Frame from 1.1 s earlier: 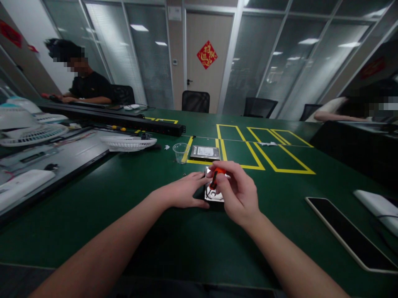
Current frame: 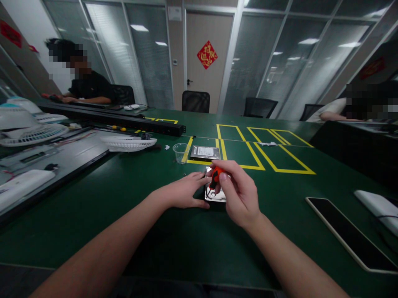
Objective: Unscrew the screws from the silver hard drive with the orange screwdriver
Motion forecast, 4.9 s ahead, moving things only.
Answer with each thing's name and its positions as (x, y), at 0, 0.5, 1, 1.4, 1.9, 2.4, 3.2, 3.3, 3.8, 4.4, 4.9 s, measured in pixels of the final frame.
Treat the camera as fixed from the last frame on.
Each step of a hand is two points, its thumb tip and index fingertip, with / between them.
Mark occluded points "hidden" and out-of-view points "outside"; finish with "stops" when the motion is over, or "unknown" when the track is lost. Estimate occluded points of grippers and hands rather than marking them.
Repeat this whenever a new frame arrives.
right hand: (221, 177)/(211, 164) (216, 178)/(213, 167) (214, 180)/(211, 170) (214, 179)/(212, 170) (214, 179)/(211, 171) (214, 180)/(212, 170) (212, 180)/(210, 171) (212, 181)/(210, 171) (210, 184)/(209, 174) (211, 179)/(211, 168) (219, 176)/(211, 165)

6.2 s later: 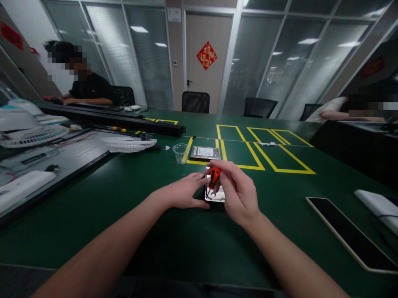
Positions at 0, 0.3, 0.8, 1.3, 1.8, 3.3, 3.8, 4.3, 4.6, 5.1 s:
right hand: (222, 175)/(209, 164) (216, 177)/(212, 165) (220, 175)/(211, 165) (221, 175)/(209, 164) (215, 177)/(210, 166) (220, 175)/(209, 162) (213, 179)/(209, 166) (213, 177)/(212, 165) (218, 177)/(209, 164) (211, 179)/(210, 167)

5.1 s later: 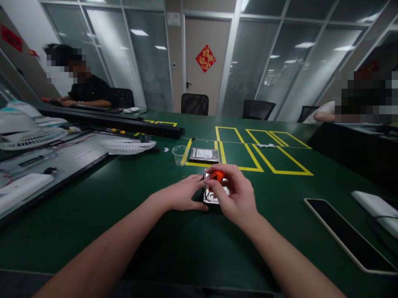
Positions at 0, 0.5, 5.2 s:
orange screwdriver: (217, 178) (215, 177) (217, 170)
right hand: (210, 181)/(208, 170) (213, 179)/(208, 168) (212, 175)/(209, 160)

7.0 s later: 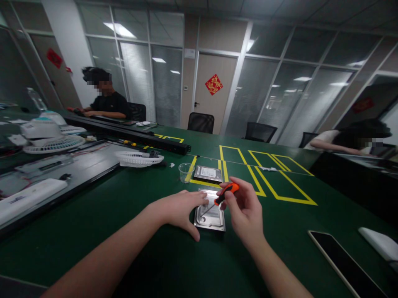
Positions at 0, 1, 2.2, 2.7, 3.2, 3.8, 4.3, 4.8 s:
orange screwdriver: (224, 194) (226, 197) (231, 190) (231, 191) (232, 191) (241, 184) (235, 187) (235, 188)
left hand: (199, 239)/(210, 201) (187, 196)/(186, 196) (215, 193)/(215, 197) (218, 195)/(217, 199) stops
right hand: (227, 192)/(229, 180) (222, 196)/(221, 190) (226, 189)/(226, 194) (226, 190)/(226, 195) (226, 189)/(226, 193) (236, 182)/(233, 179) (230, 186)/(228, 186) (230, 186)/(228, 187)

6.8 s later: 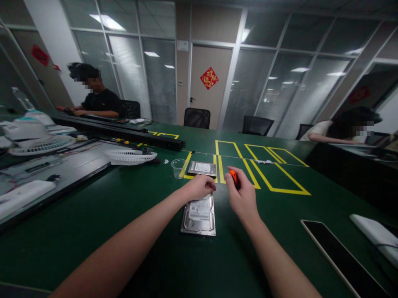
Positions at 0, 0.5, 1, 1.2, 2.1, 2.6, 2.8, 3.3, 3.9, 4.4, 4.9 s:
orange screwdriver: (234, 178) (235, 178) (231, 176) (230, 176) (226, 178) (225, 178) (225, 175) (219, 170) (222, 174) (217, 170) (223, 174)
left hand: (211, 190)/(216, 192) (205, 184)/(206, 186) (199, 203)/(201, 190) (200, 203)/(201, 191) (201, 207)/(202, 195) stops
right hand: (228, 175)/(226, 170) (233, 172)/(231, 166) (234, 172)/(235, 161) (231, 174)/(235, 160) (227, 176)/(231, 160) (226, 174)/(228, 166) (223, 172)/(226, 161) (223, 165)/(219, 157) (225, 167)/(223, 158) (217, 167)/(215, 159) (221, 168)/(224, 160)

